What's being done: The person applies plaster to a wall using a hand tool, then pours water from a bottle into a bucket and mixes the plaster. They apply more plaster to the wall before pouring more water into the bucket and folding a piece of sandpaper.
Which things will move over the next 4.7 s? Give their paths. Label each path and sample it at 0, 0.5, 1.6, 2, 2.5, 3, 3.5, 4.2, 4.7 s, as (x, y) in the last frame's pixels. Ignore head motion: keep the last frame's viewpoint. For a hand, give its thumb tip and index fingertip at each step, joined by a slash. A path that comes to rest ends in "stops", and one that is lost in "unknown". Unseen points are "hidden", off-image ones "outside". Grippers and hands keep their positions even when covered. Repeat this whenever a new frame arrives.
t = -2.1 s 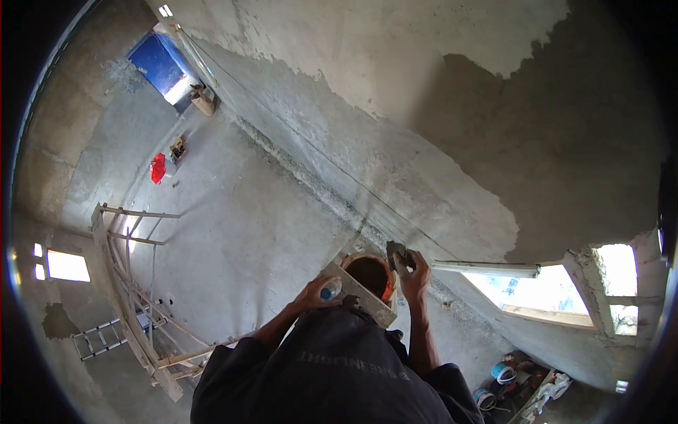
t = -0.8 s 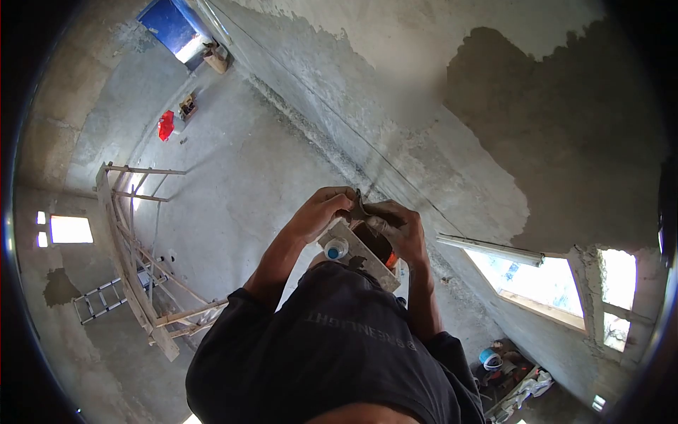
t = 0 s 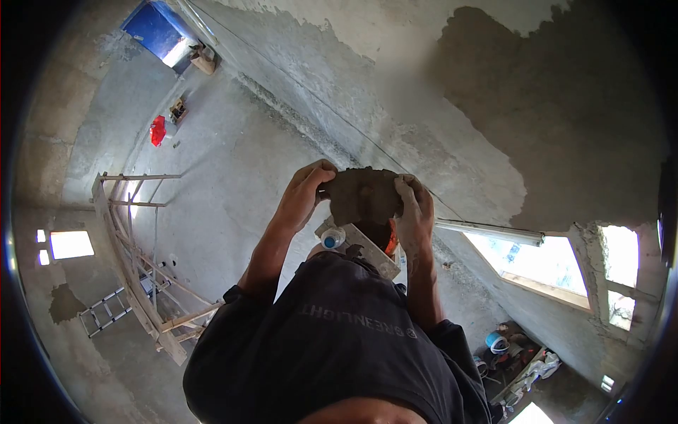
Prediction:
brown piece of sandpaper: (363, 195) (365, 188) (367, 195) (375, 200) (377, 200) (381, 203) (384, 197) (408, 209) (373, 211)
left hand: (329, 174)/(339, 178) (344, 179)/(350, 166) (377, 195)/(352, 163) (377, 198)/(357, 168) (361, 186)/(359, 186) (363, 195)/(359, 194) (374, 197)/(370, 196) (354, 170)/(349, 160) (378, 197)/(382, 197)
right hand: (400, 182)/(393, 183) (397, 187)/(400, 179) (383, 213)/(380, 206) (386, 209)/(380, 202) (401, 198)/(395, 199) (402, 194)/(396, 190) (386, 209)/(391, 196) (437, 196)/(432, 195) (425, 187)/(406, 185)

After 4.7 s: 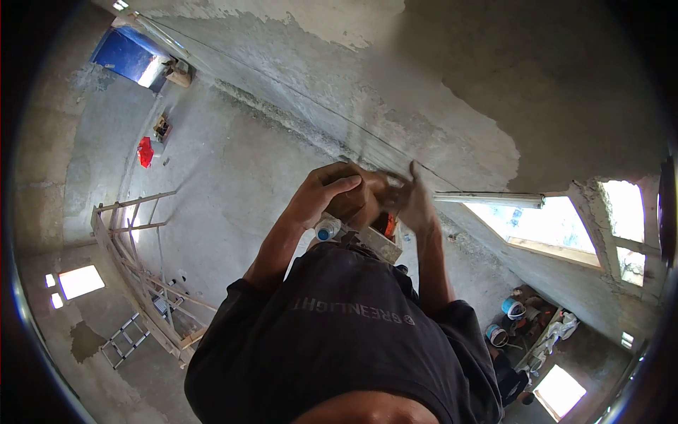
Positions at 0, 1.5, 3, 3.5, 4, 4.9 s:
brown piece of sandpaper: (357, 198) (367, 183) (368, 193) (370, 179) (373, 187) (364, 191)
left hand: (358, 184)/(363, 182) (354, 187)/(353, 169) (362, 177)/(358, 178) (346, 170)/(360, 167) (372, 187)/(367, 172) (364, 185)/(363, 180)
right hand: (408, 165)/(388, 166) (387, 199)/(390, 177) (385, 189)/(391, 178) (393, 187)/(397, 183) (387, 190)/(392, 186) (366, 195)/(374, 180)

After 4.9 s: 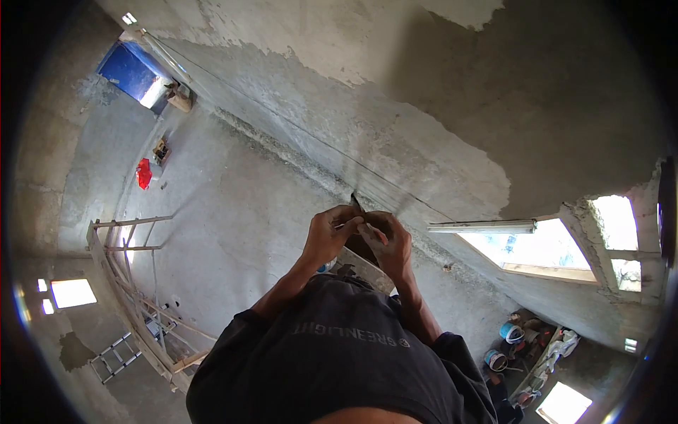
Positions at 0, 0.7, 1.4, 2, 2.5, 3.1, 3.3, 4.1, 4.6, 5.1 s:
brown piece of sandpaper: (360, 226) (362, 220) (362, 219) (362, 222) (363, 223) (364, 223) (364, 221) (378, 235) (369, 233) (368, 235)
left hand: (360, 220)/(359, 215) (354, 214)/(351, 212) (349, 215)/(354, 215) (344, 209)/(347, 212) (348, 215)/(347, 208) (350, 212)/(351, 206) (346, 208)/(347, 203) (259, 183)/(243, 168) (359, 217)/(361, 221) (361, 218)/(356, 217)
right hand: (362, 230)/(369, 215) (380, 229)/(385, 218) (363, 243)/(369, 229) (361, 250)/(366, 234) (359, 254)/(366, 238) (363, 252)/(369, 237) (356, 252)/(364, 234) (391, 227)/(396, 222) (392, 219)/(391, 215) (389, 223)/(390, 218)

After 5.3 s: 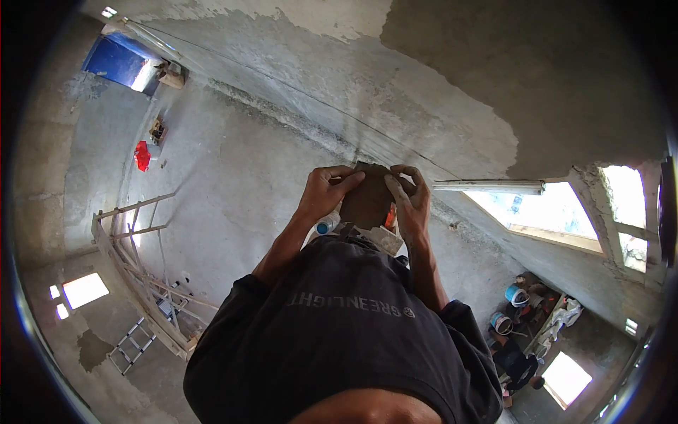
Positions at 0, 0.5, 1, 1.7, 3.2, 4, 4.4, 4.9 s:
left hand: (363, 175)/(358, 175) (345, 165)/(358, 161) (259, 148)/(243, 135) (356, 172)/(360, 172) (372, 182)/(374, 179) (363, 167)/(365, 174) (378, 202)/(374, 185) (382, 204)/(375, 193)
right hand: (390, 179)/(391, 171) (378, 188)/(374, 184) (386, 189)/(382, 180) (381, 205)/(376, 191) (397, 181)/(386, 177) (380, 189)/(376, 185) (390, 185)/(383, 183) (386, 191)/(377, 191)

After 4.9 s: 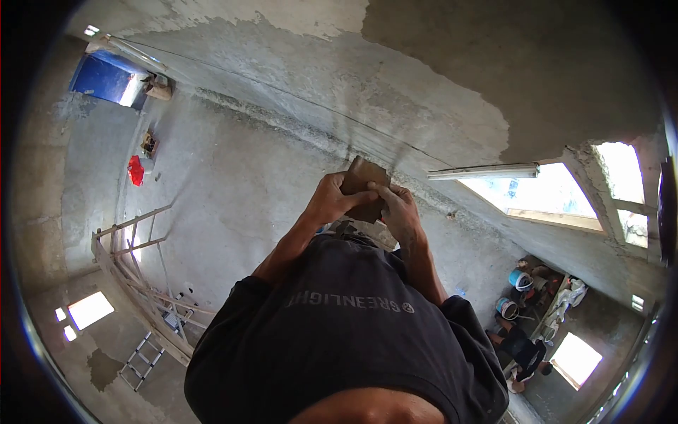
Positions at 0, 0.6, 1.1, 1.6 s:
left hand: (374, 199)/(367, 188) (371, 203)/(361, 190) (363, 181)/(359, 173) (362, 164)/(358, 175)

